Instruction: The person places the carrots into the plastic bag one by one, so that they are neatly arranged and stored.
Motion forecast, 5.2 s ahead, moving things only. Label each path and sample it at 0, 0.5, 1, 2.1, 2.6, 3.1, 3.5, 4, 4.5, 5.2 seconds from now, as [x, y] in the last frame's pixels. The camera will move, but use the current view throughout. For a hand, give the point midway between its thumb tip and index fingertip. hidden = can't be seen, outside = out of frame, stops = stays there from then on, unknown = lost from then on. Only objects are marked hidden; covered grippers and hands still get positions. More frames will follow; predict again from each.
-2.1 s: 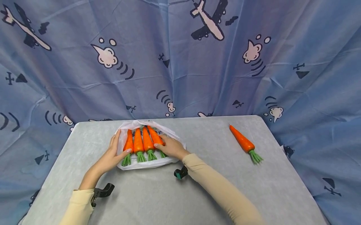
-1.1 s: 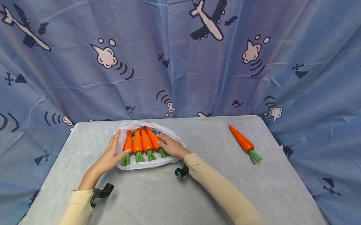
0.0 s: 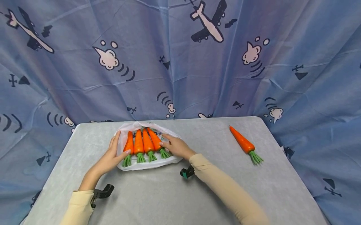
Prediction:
right hand: [167, 139] [172, 135] [180, 131] [217, 132] [238, 134] [250, 134] [253, 137] [251, 140] [249, 141] [244, 140]

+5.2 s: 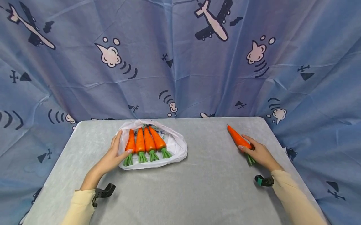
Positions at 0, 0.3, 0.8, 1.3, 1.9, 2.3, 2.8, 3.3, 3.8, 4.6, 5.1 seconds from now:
orange carrot with green top: [242, 142] [235, 142] [224, 142] [213, 142] [200, 143] [193, 143] [183, 146] [176, 143] [169, 140] [166, 137] [166, 137]
right hand: [247, 140] [240, 140] [228, 140] [218, 141] [204, 142] [197, 143] [188, 145] [180, 142] [172, 138] [170, 134] [171, 134]

